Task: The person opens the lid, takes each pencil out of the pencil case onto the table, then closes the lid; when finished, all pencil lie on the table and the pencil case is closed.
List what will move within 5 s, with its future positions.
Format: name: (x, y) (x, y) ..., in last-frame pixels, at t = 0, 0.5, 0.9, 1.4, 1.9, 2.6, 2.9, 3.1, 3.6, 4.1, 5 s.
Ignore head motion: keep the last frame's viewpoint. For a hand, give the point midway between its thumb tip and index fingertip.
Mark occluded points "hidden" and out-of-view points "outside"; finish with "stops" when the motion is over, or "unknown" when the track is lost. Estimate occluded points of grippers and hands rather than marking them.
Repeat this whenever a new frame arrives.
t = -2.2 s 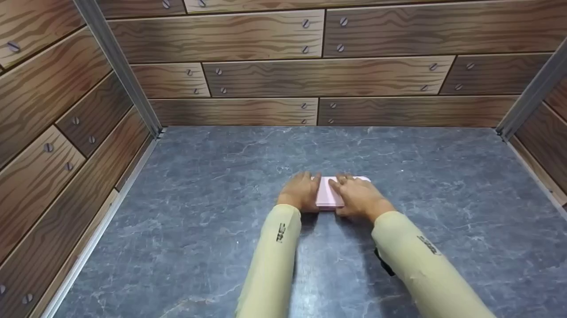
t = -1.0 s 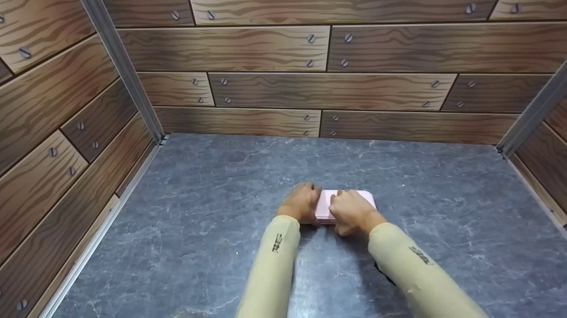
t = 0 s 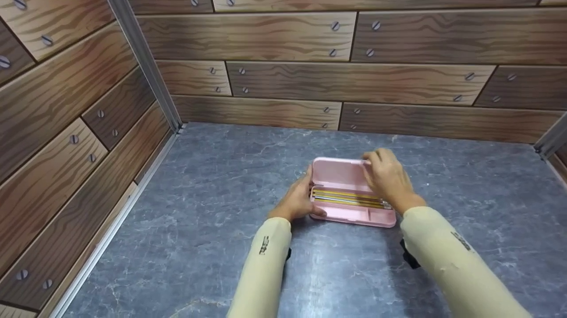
yellow pencil: hidden hidden hidden hidden (349, 195) (348, 195) (348, 195) (352, 190) (401, 169) (416, 169) (428, 197)
left hand: (325, 191) (329, 196) (330, 199) (330, 198) (327, 196) (329, 198) (330, 202) (331, 206) (335, 207) stops
right hand: (369, 166) (367, 182) (367, 191) (375, 200) (373, 200) (376, 200) (378, 200) (386, 196) (432, 189) (434, 200) (435, 221)

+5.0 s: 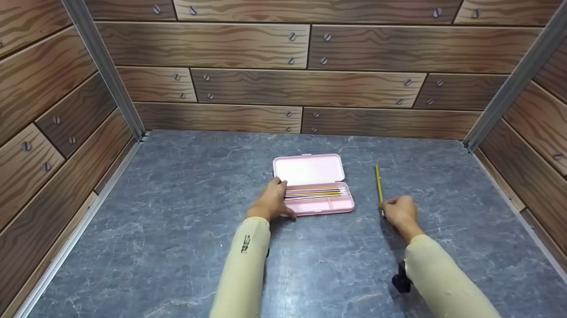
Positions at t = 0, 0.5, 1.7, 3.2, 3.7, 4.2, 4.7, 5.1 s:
right hand: (387, 209) (384, 208) (334, 195) (332, 196) (333, 196) (332, 197) stops

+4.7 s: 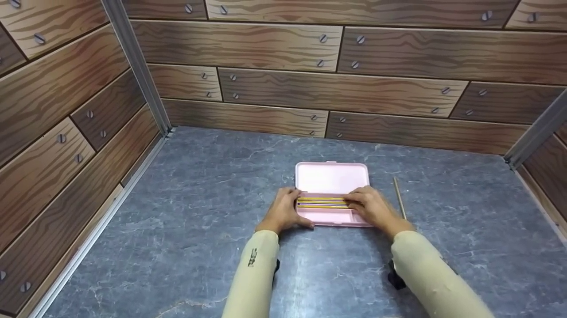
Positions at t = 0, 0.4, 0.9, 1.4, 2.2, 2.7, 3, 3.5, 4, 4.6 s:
yellow pencil: hidden hidden (329, 203) (360, 176) (414, 186) (414, 198) (414, 202) (415, 206) stops
right hand: (351, 204) (351, 205) (354, 203) (384, 193) (431, 211) (425, 219) (423, 220) (421, 206) (390, 195) (371, 202)

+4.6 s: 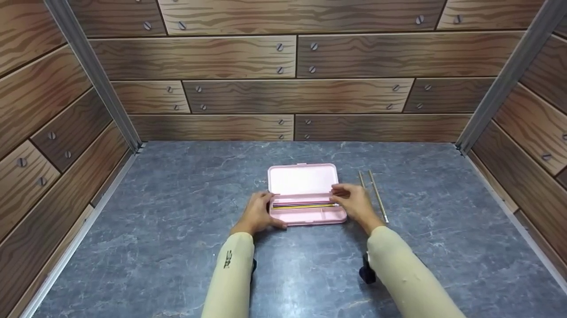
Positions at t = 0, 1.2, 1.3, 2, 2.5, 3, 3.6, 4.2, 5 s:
red pencil: hidden (302, 203) (302, 203) (308, 191) (337, 180) (373, 176) (393, 184) (389, 191) (388, 192)
right hand: (338, 196) (330, 203) (330, 203) (335, 201) (359, 194) (389, 194) (407, 202) (401, 206) (399, 203)

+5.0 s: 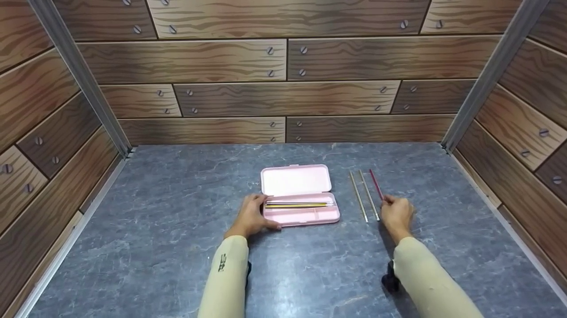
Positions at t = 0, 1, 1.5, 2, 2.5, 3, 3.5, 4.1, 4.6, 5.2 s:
yellow pencil: (298, 207) (297, 210) (296, 210) (296, 211) (297, 210) (315, 190) (335, 170) (382, 175) (388, 186) (389, 192)
right hand: (389, 201) (324, 204) (319, 209) (318, 210) (318, 209) (325, 196) (351, 186) (391, 192) (398, 201) (397, 204)

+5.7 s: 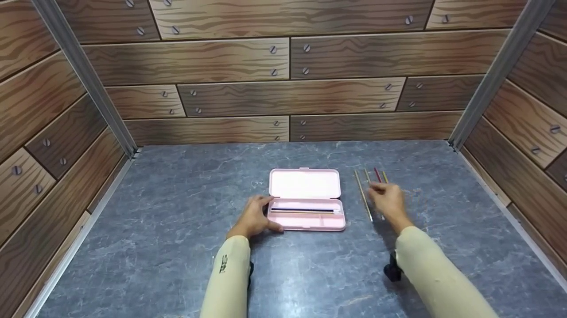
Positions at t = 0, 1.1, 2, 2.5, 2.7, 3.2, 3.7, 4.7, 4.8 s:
dark blue pencil: (305, 209) (302, 209) (302, 209) (309, 193) (328, 181) (396, 176) (401, 191) (404, 198) (404, 198)
right hand: (375, 190) (324, 210) (323, 209) (333, 198) (352, 193) (413, 193) (416, 202) (352, 192) (342, 194)

